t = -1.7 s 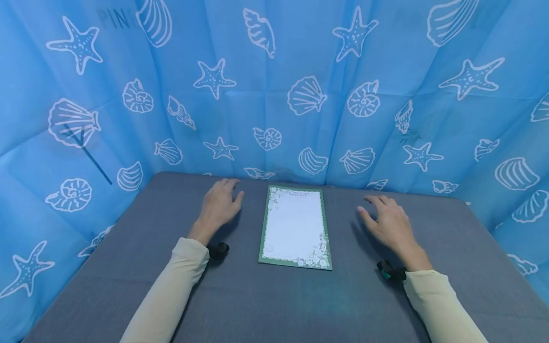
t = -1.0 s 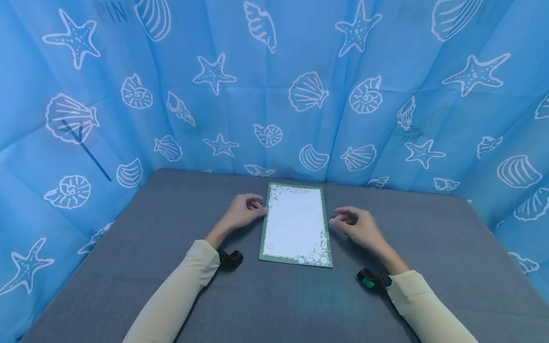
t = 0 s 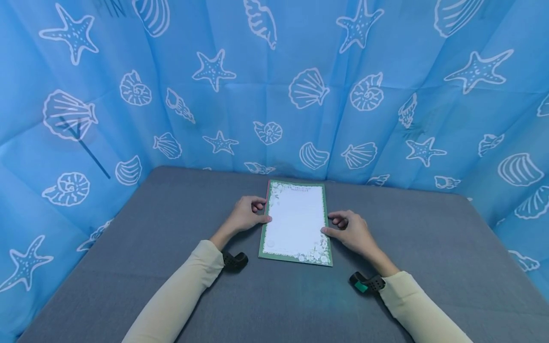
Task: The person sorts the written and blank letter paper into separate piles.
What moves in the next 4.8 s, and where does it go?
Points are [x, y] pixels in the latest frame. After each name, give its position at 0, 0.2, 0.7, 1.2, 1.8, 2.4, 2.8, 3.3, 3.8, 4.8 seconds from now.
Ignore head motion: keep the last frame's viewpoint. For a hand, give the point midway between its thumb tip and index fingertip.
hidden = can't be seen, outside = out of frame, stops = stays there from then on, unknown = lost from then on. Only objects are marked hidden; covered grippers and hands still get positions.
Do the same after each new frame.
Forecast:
green-bordered letter paper with writing: [296, 221] [296, 220] [296, 216] [298, 211] [275, 200] [240, 197] [232, 207] [226, 213] [224, 214] [221, 214]
left hand: [274, 210] [275, 210] [274, 208] [273, 203] [248, 190] [216, 183] [211, 191] [206, 197] [204, 203] [202, 197]
right hand: [331, 223] [331, 225] [332, 227] [334, 223] [312, 211] [274, 204] [265, 212] [256, 224] [253, 227] [260, 215]

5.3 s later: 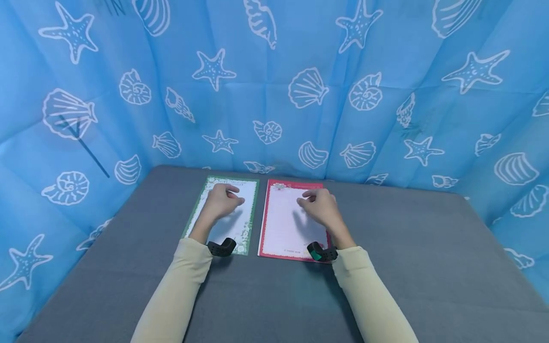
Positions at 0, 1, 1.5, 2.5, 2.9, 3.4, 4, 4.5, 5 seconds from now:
blank red-bordered letter paper: [295, 218] [295, 218] [297, 219] [299, 219] [299, 219] [299, 220] [300, 221] [317, 214] [348, 215]
left hand: [246, 194] [274, 204] [275, 204] [277, 206] [277, 206] [277, 206] [279, 201] [290, 199] [321, 205]
right hand: [305, 198] [328, 213] [329, 213] [331, 211] [332, 210] [333, 209] [334, 208] [353, 200] [382, 199]

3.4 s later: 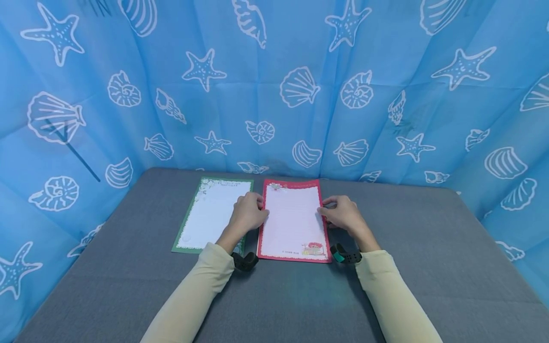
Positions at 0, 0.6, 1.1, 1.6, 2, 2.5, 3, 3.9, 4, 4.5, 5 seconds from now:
blank red-bordered letter paper: [293, 219] [295, 221] [311, 213] [342, 213] [359, 219] [365, 225] [368, 224] stops
left hand: [271, 206] [273, 201] [284, 198] [315, 204] [331, 207] [338, 214] [340, 221] [335, 209] [330, 208] [295, 200] [271, 203]
right hand: [327, 208] [328, 206] [347, 198] [375, 196] [391, 204] [399, 212] [403, 215] [398, 213] [395, 211] [369, 200] [335, 206]

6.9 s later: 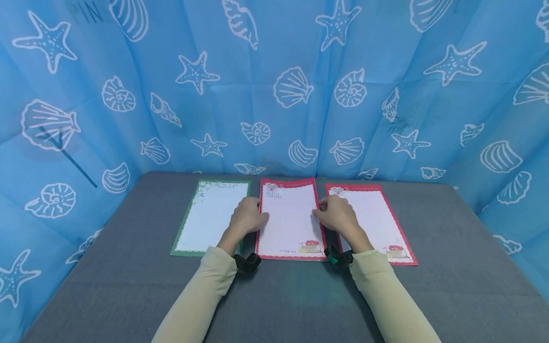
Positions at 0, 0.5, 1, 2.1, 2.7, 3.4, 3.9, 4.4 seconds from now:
red-bordered letter paper with writing: [290, 219] [289, 219] [290, 219] [281, 196] [253, 197] [222, 210] [217, 215] [215, 216]
left hand: [270, 210] [268, 207] [268, 211] [253, 191] [227, 185] [198, 198] [194, 206] [191, 209]
right hand: [321, 211] [322, 209] [324, 212] [320, 194] [291, 192] [258, 203] [255, 214] [251, 216]

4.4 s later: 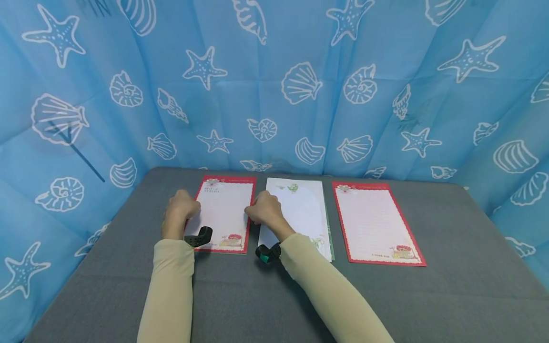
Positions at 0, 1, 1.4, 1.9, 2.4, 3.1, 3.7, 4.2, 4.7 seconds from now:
white letter paper with small green motifs: [296, 217] [296, 217] [296, 217] [296, 217] [296, 217] [296, 217] [296, 218] [300, 218] [320, 210]
left hand: [197, 205] [205, 198] [229, 187] [254, 188] [271, 194] [271, 207] [274, 208] [278, 202] [294, 197]
right hand: [258, 214] [263, 206] [280, 197] [308, 196] [324, 196] [330, 207] [330, 208] [333, 201] [355, 192]

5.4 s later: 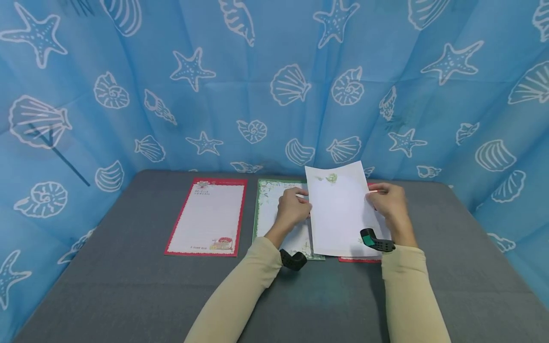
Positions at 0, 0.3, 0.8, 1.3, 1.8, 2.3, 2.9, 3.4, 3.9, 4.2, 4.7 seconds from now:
white letter paper with small green motifs: [342, 212] [348, 215] [354, 219] [357, 221] [360, 221] stops
left hand: [315, 200] [321, 204] [327, 212] [329, 217] [336, 212] [331, 209] [296, 198] [264, 188] [264, 197] [265, 201] [265, 203]
right hand: [374, 193] [382, 196] [388, 204] [390, 209] [391, 212] [389, 205] [356, 195] [333, 197] [321, 201] [319, 205] [318, 206]

